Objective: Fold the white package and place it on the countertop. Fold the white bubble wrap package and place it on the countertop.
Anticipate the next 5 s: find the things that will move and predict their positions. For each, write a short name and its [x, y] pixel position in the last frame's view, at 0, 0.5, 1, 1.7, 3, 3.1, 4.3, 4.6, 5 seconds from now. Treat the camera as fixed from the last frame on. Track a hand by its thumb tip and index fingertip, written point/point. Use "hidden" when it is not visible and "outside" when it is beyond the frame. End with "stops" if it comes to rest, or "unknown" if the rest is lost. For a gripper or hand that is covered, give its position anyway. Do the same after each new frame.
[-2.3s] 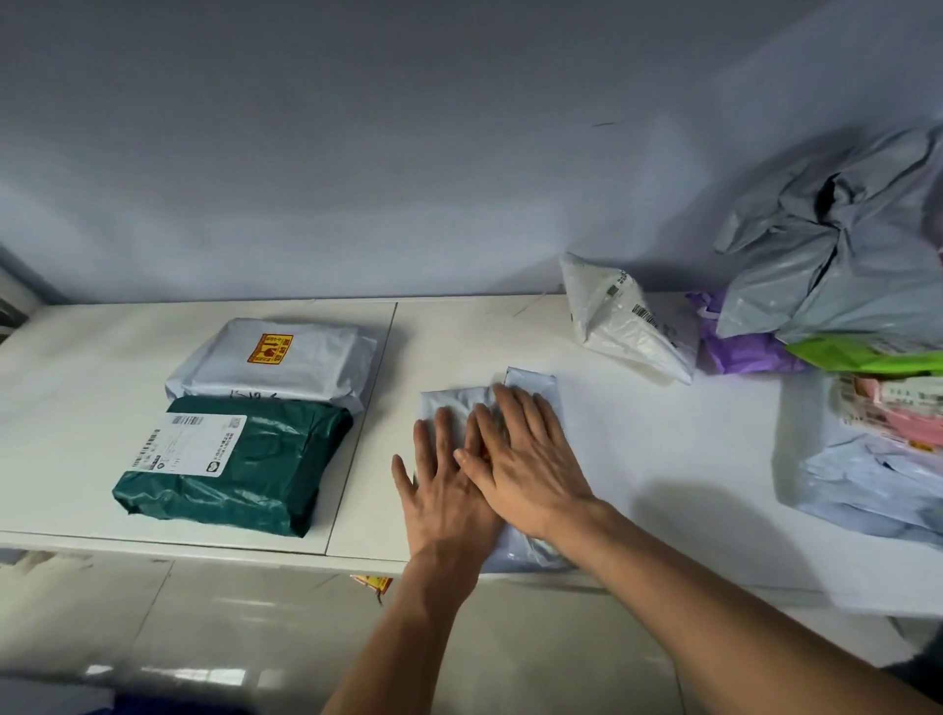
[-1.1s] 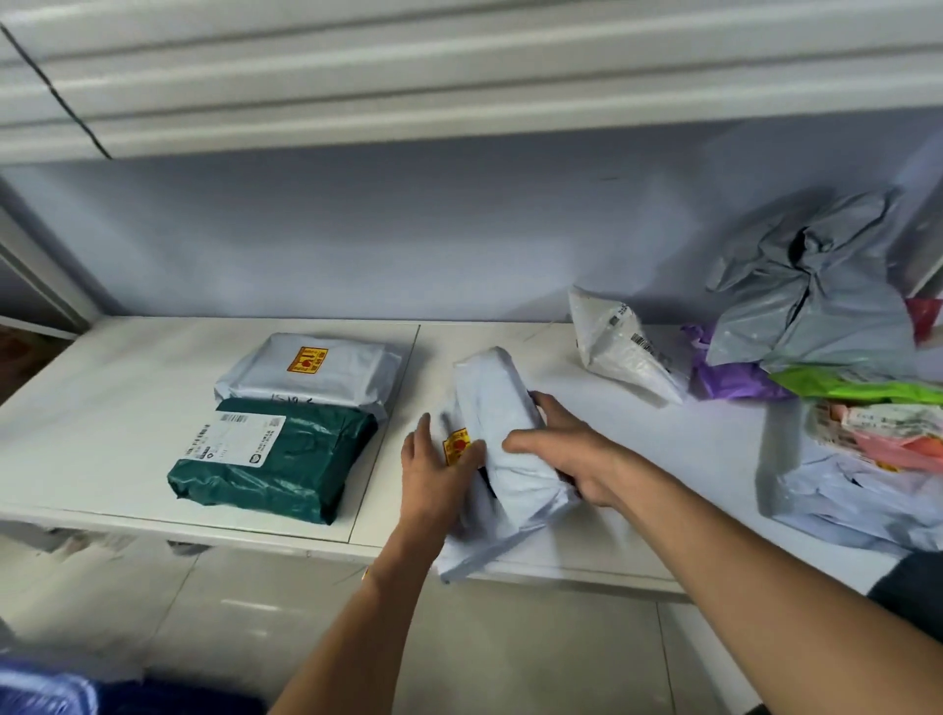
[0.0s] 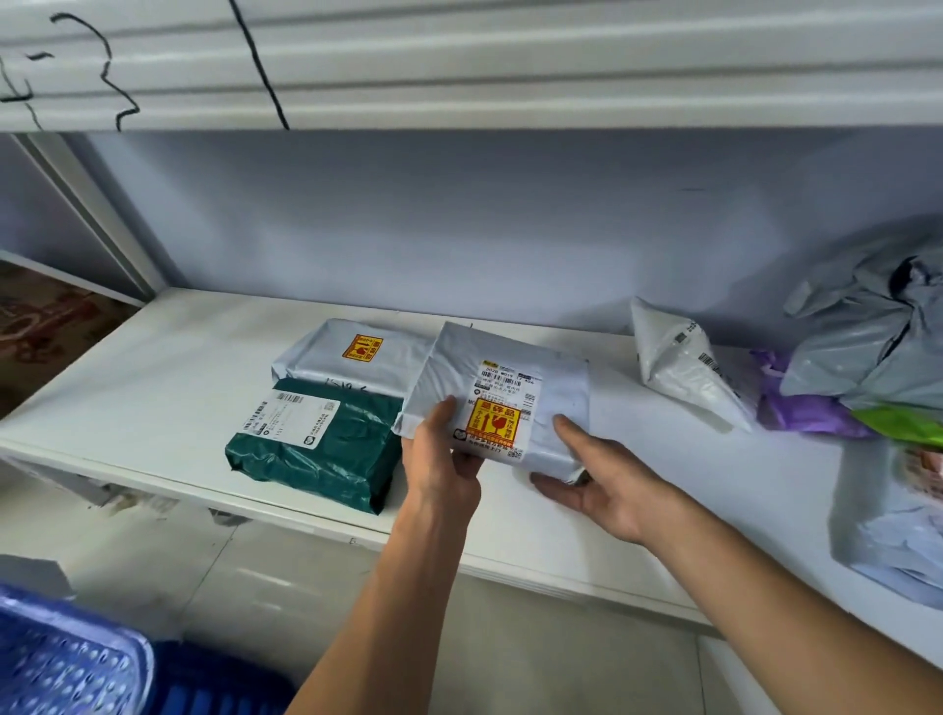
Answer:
grey-white package with shipping label and fragile sticker: [501, 398] [449, 379] [366, 360] [345, 362] stops
white bubble mailer: [684, 363] [684, 363] [684, 363] [684, 363] [680, 360] [659, 371] [554, 398] [558, 451] [597, 485]
left hand: [464, 405]/[455, 409] [391, 379]/[390, 383] [293, 360]/[287, 360] [364, 358]/[340, 335] [658, 448]/[644, 439] [656, 442]/[638, 435] [514, 386]/[530, 409] [518, 440]/[516, 451] [566, 447]/[540, 412]
right hand: [551, 421]/[547, 437] [502, 415]/[499, 415] [409, 378]/[415, 364] [422, 394]/[442, 400] [727, 407]/[727, 397] [722, 409]/[726, 407] [644, 405]/[642, 420] [642, 445]/[642, 456] [654, 486]/[673, 501]

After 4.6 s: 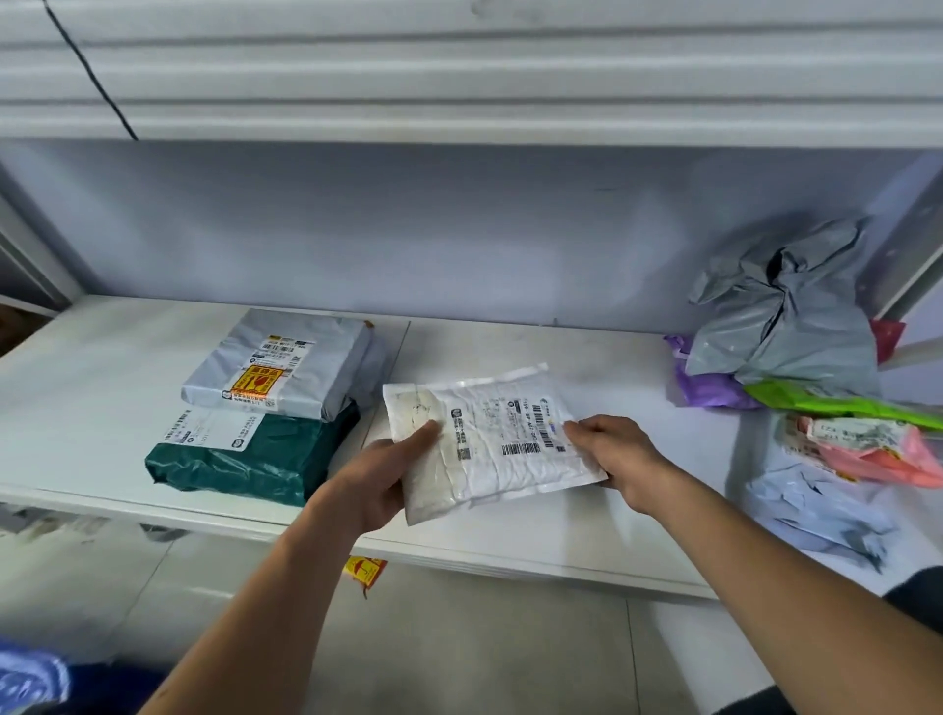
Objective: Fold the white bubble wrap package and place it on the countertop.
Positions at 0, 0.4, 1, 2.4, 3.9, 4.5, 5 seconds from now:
white bubble mailer: [491, 439] [531, 467] [506, 477] [506, 483] [510, 485] [508, 468] [512, 469]
left hand: [445, 430]/[447, 441] [495, 434]/[471, 403] [534, 477]/[517, 436] [481, 465]/[471, 430] [515, 463]/[498, 419] [487, 448]/[461, 410] [497, 487]/[484, 448]
right hand: [563, 427]/[563, 438] [576, 465]/[595, 478] [539, 455]/[550, 427] [532, 475]/[552, 447] [532, 464]/[544, 424] [526, 468]/[543, 436] [529, 475]/[545, 443]

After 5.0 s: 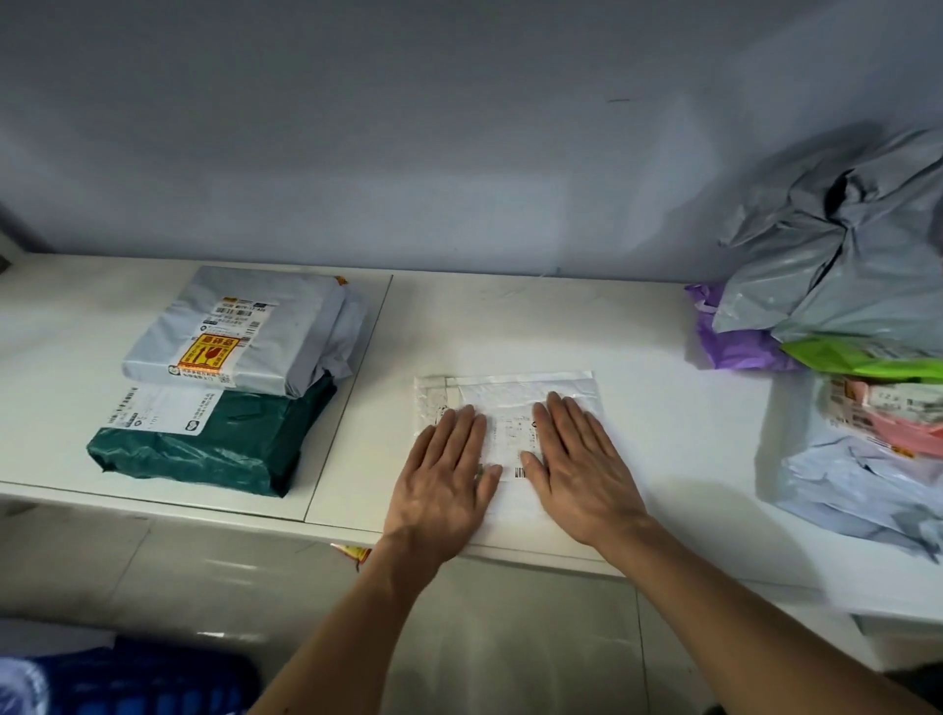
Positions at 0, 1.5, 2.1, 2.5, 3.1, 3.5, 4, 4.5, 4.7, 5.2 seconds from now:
white bubble mailer: [508, 447] [508, 465] [487, 343] [508, 450] [499, 469] [497, 472] [505, 468] [511, 460] [511, 456] [499, 464]
left hand: [492, 466]/[477, 422] [415, 443]/[398, 399] [372, 368]/[384, 352] [457, 425]/[448, 430] [536, 432]/[525, 385] [585, 423]/[571, 382] [452, 441]/[434, 391] [439, 461]/[424, 412] [430, 476]/[421, 421] [433, 471]/[421, 418]
right hand: [528, 453]/[547, 414] [585, 426]/[597, 387] [609, 353]/[594, 336] [573, 447]/[570, 454] [544, 415]/[550, 395] [548, 441]/[554, 380] [544, 424]/[554, 381] [470, 482]/[485, 440] [446, 483]/[453, 442] [501, 471]/[511, 416]

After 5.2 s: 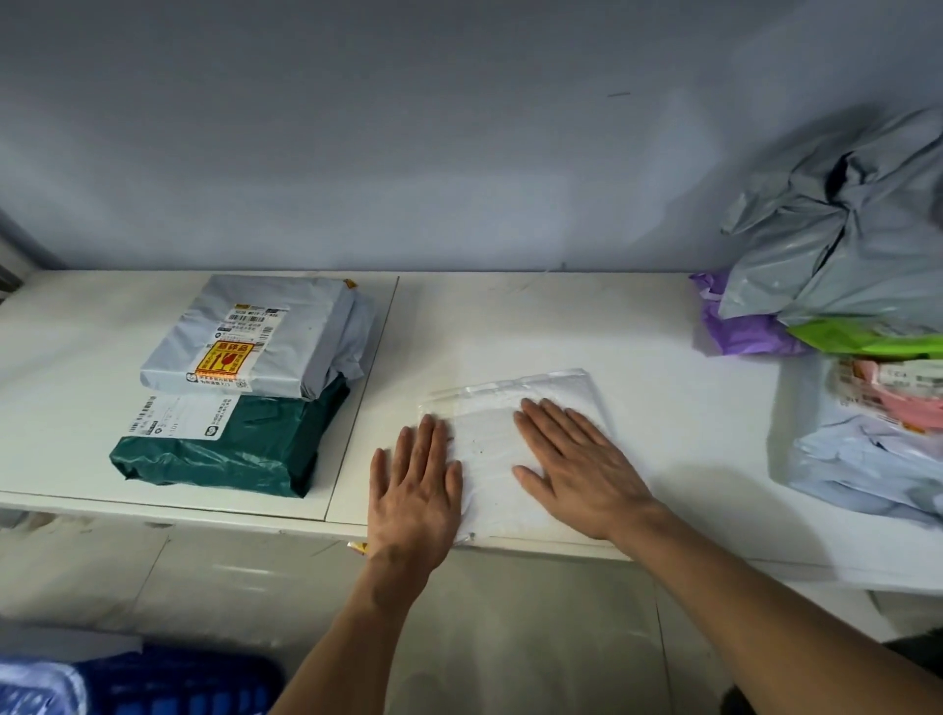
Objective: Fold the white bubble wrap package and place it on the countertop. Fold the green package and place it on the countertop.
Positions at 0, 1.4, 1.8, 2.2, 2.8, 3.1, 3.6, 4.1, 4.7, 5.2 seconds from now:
white bubble mailer: [516, 457] [515, 454] [501, 432] [487, 379] [502, 437] [479, 410] [334, 353] [297, 334] [283, 335] [250, 331]
left hand: [451, 466]/[437, 415] [453, 451]/[430, 432] [408, 453]/[415, 429] [367, 420]/[382, 406] [394, 463]/[386, 455] [361, 434]/[354, 422] [178, 366]/[165, 356] [151, 313]/[145, 302] [237, 323]/[233, 292] [546, 349]/[545, 333]
right hand: [518, 464]/[524, 410] [589, 434]/[583, 407] [593, 419]/[586, 388] [603, 394]/[578, 383] [566, 436]/[564, 421] [548, 422]/[546, 408] [374, 360]/[383, 353] [331, 327]/[334, 331] [413, 344]/[413, 359] [623, 348]/[611, 359]

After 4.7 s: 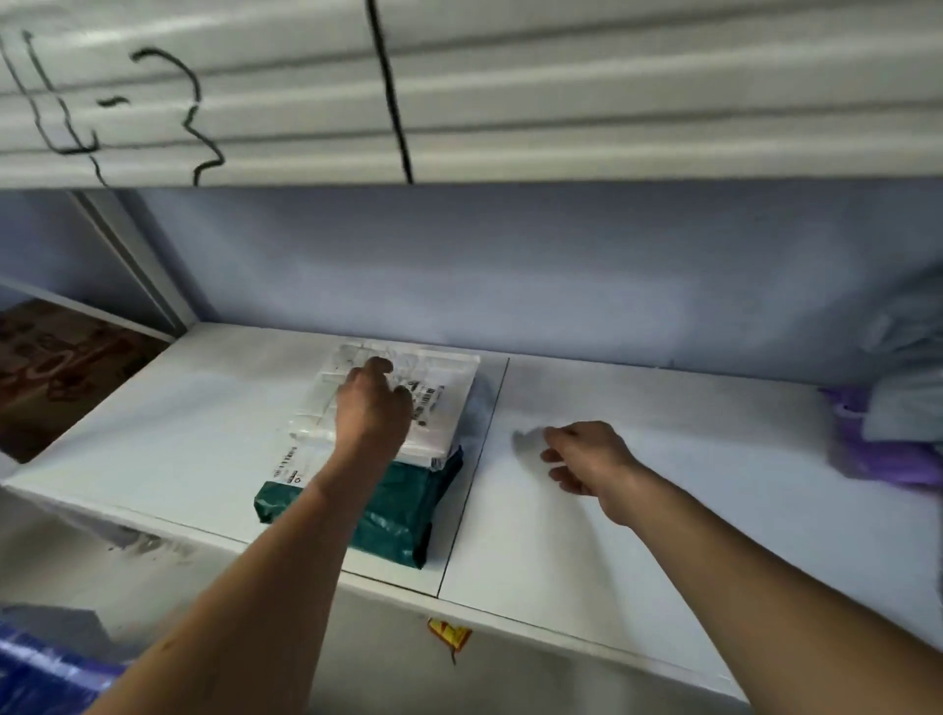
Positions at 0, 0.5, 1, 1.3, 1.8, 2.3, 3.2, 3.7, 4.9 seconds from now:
white bubble mailer: [395, 398] [369, 392] stops
lime green package: outside outside outside outside [928, 463] [642, 453] [618, 521] [615, 529] [628, 562]
left hand: [394, 391]/[391, 363] [696, 454]/[690, 435] outside outside [863, 437]/[871, 466] [613, 422]/[642, 478] [621, 504]/[611, 481] [689, 539]/[655, 490] [652, 550]/[640, 494]
right hand: [547, 428]/[544, 443] [790, 465]/[774, 474] outside outside outside/[910, 439] [754, 446]/[769, 475] [662, 510]/[662, 474] [687, 535]/[665, 484] [670, 527]/[653, 489]

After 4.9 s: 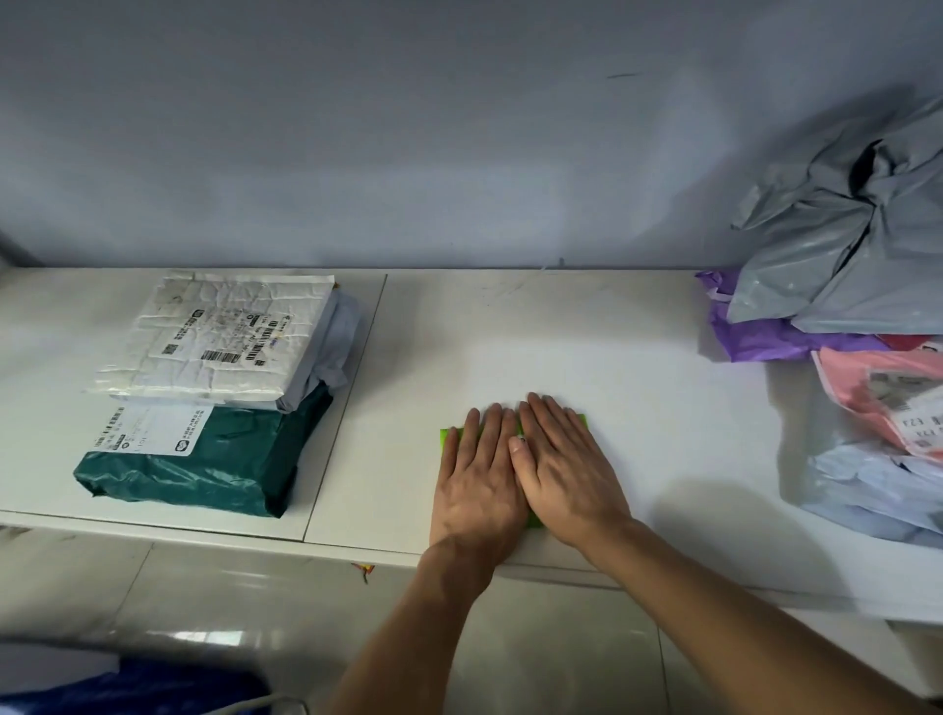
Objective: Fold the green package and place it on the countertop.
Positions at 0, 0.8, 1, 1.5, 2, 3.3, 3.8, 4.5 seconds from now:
lime green package: [516, 469] [516, 471] [513, 472] [516, 472] [535, 469] [507, 459] [516, 474] [518, 466]
left hand: [515, 461]/[506, 407] [498, 434]/[499, 403] [563, 431]/[542, 393] [509, 463]/[495, 415] [488, 482]/[475, 417] [449, 466]/[446, 467] [456, 457]/[453, 459] [526, 480]/[503, 436]
right hand: [522, 439]/[524, 399] [518, 443]/[528, 400] [524, 465]/[524, 400] [528, 451]/[526, 399] [476, 466]/[484, 433] [573, 451]/[561, 441] [605, 458]/[570, 461] [476, 455]/[488, 423]

